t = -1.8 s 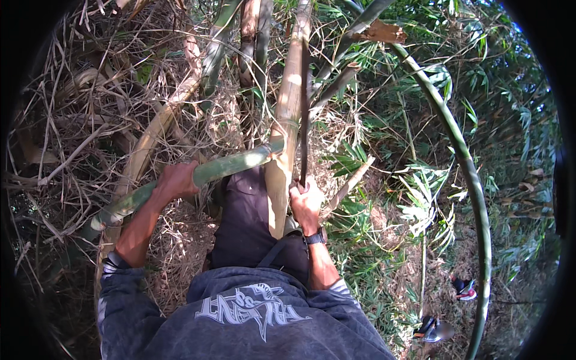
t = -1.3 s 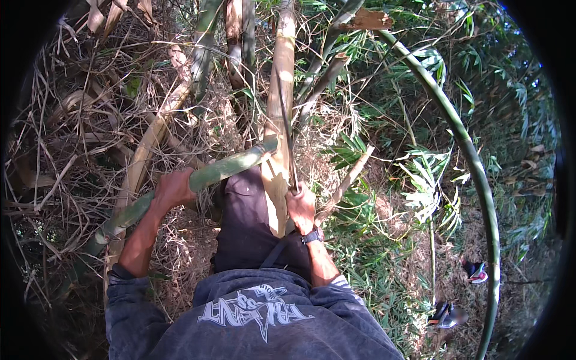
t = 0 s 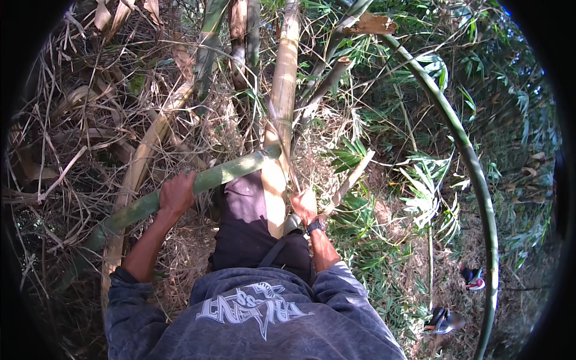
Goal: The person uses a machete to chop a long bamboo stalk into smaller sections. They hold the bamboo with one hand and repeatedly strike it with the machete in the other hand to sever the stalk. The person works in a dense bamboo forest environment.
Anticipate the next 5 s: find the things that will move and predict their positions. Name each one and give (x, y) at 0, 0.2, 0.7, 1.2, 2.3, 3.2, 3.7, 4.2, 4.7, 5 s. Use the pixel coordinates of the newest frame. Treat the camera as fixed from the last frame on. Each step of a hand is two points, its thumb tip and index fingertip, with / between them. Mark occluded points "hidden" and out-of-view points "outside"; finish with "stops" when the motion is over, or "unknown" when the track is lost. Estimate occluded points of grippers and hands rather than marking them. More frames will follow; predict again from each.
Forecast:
machete: (284, 148) (281, 143) (284, 156) (287, 160) (283, 148) (284, 134) (288, 124) (289, 155) (288, 133) (281, 154)
short green bamboo section: (176, 192) (173, 193) (174, 192) (173, 184) (185, 174) (176, 176) (177, 177) (180, 176) stops
left hand: (189, 194)/(189, 178) (188, 193)/(187, 179) (192, 196)/(191, 177) (191, 192)/(190, 172) (199, 175)/(193, 175) (202, 181)/(189, 163) (204, 180)/(192, 163) (205, 182)/(192, 165) (202, 175)/(189, 159) (205, 177)/(190, 163)
right hand: (290, 191)/(293, 187) (291, 194)/(293, 190) (294, 208)/(297, 208) (291, 214)/(295, 209) (289, 201)/(292, 197) (287, 193)/(291, 185) (291, 191)/(295, 190) (290, 197)/(294, 195) (293, 188)/(297, 184) (293, 199)/(297, 195)

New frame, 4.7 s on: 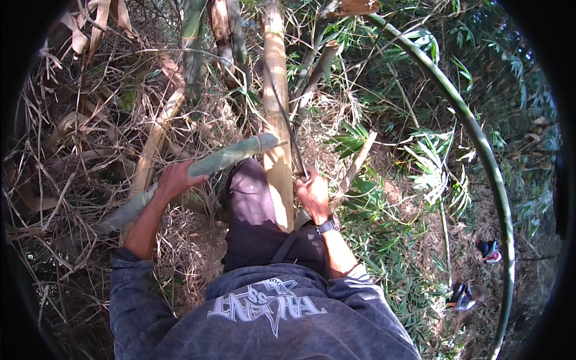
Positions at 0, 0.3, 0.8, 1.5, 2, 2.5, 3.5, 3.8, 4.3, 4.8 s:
machete: (287, 124) (283, 146) (290, 156) (298, 156) (302, 154) (303, 153) (310, 151) (306, 134) (323, 117) (348, 91)
short green bamboo section: (186, 175) (184, 177) (187, 175) (195, 174) (197, 171) (200, 167) (194, 167) (192, 172) (198, 177) (200, 176)
left hand: (206, 178)/(191, 164) (210, 179)/(193, 167) (212, 181)/(196, 168) (223, 175)/(207, 162) (226, 174)/(211, 160) (226, 169)/(216, 160) (213, 172)/(209, 153) (209, 177)/(208, 158) (211, 182)/(213, 166) (211, 180)/(213, 167)
right hand: (299, 179)/(303, 175) (301, 191)/(305, 186) (299, 198)/(307, 193) (308, 191)/(314, 188) (309, 191)/(313, 190) (312, 192)/(315, 190) (317, 204)/(321, 199) (311, 193)/(316, 188) (313, 182)/(318, 181) (315, 168)/(319, 169)

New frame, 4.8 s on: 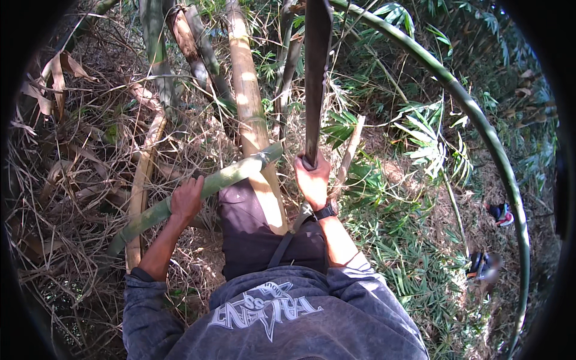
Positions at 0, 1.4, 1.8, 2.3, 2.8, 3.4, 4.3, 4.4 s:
machete: (315, 81) (294, 157) (287, 156) (287, 129) (298, 117) (309, 163) (312, 158) (315, 158)
left hand: (201, 195)/(200, 182) (200, 196)/(203, 181) (204, 186)/(193, 178) (201, 168)/(196, 183) (201, 168)/(197, 182) (216, 182)/(200, 182) (219, 196)/(204, 182) (222, 197)/(204, 180)
right hand: (297, 166)/(301, 167) (302, 200)/(307, 195) (296, 200)/(301, 195) (297, 186)/(302, 184) (300, 181)/(304, 180) (324, 207)/(330, 203) (321, 216)/(325, 214) (321, 216)/(326, 215)

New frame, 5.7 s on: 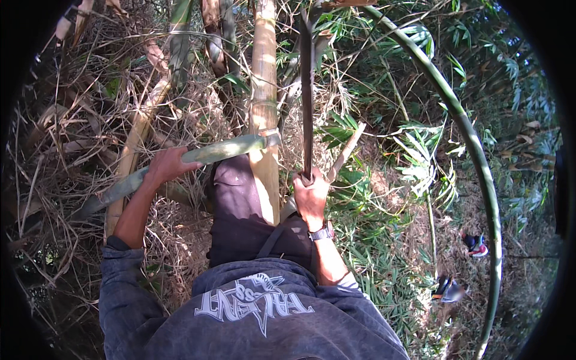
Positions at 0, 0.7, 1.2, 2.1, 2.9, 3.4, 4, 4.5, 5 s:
machete: (308, 99) (304, 106) (319, 120) (340, 88) (306, 150) (303, 157) (307, 140) (304, 131) (301, 133)
short green bamboo section: (176, 164) (186, 155) (194, 154) stops
left hand: (200, 166)/(185, 155) (209, 162)/(191, 151) (218, 158)/(201, 147) (216, 160)/(200, 146) (216, 159)/(200, 146) (218, 156)/(203, 143) (215, 160)/(200, 146) stops
right hand: (296, 175)/(302, 174) (296, 173)/(300, 171) (303, 176)/(307, 174) (307, 166)/(313, 163) (301, 194)/(306, 192) (300, 200)/(303, 200) (300, 192)/(304, 191) (298, 176)/(305, 176) (301, 174)/(308, 170)

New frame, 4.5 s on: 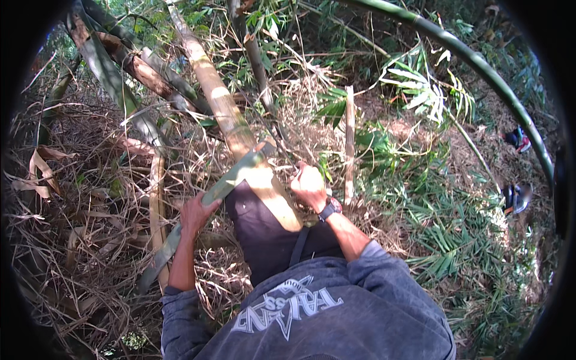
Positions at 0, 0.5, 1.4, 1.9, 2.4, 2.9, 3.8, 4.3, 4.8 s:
machete: (275, 135) (270, 139) (282, 151) (281, 146) (279, 139) (286, 154) (261, 79) (291, 118) (277, 72)
left hand: (221, 201)/(205, 197) (222, 203)/(206, 198) (222, 196)/(205, 194) (223, 199)/(207, 193) (224, 195)/(207, 190) (218, 195)/(209, 196) (216, 192)/(215, 205) (221, 196)/(212, 199) (231, 207)/(211, 203)
right hand: (295, 176)/(301, 172) (292, 174)/(297, 167) (301, 178)/(306, 173) (301, 178)/(307, 173) (299, 172)/(307, 170) (304, 187)/(307, 178) (290, 153)/(294, 149) (322, 172)/(325, 168) (281, 151)/(288, 147)

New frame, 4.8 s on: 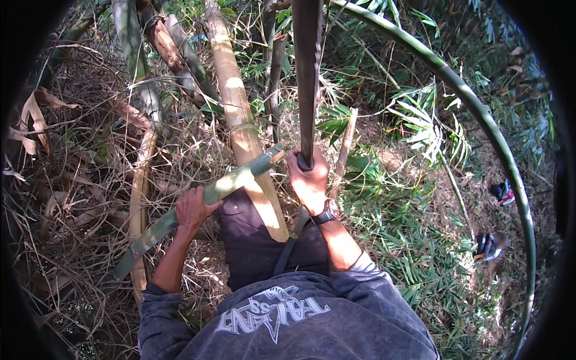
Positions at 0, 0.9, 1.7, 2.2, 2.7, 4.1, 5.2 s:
machete: (307, 81) (290, 104) (295, 144) (290, 104) (300, 86) (305, 165) (300, 151)
short green bamboo section: (195, 202) (198, 198) (193, 190) (192, 195) (193, 191) (209, 181) (208, 187)
left hand: (220, 202)/(200, 194) (217, 202)/(198, 194) (209, 184)/(204, 189) (209, 180)/(199, 184) (208, 175)/(201, 182) (209, 181)/(205, 190) (212, 200)/(201, 184)
right hand: (289, 161)/(296, 158) (296, 169)/(300, 169) (308, 189)/(313, 183) (301, 174)/(305, 174) (300, 166)/(304, 164) (321, 215)/(323, 216) (306, 206)/(310, 204)

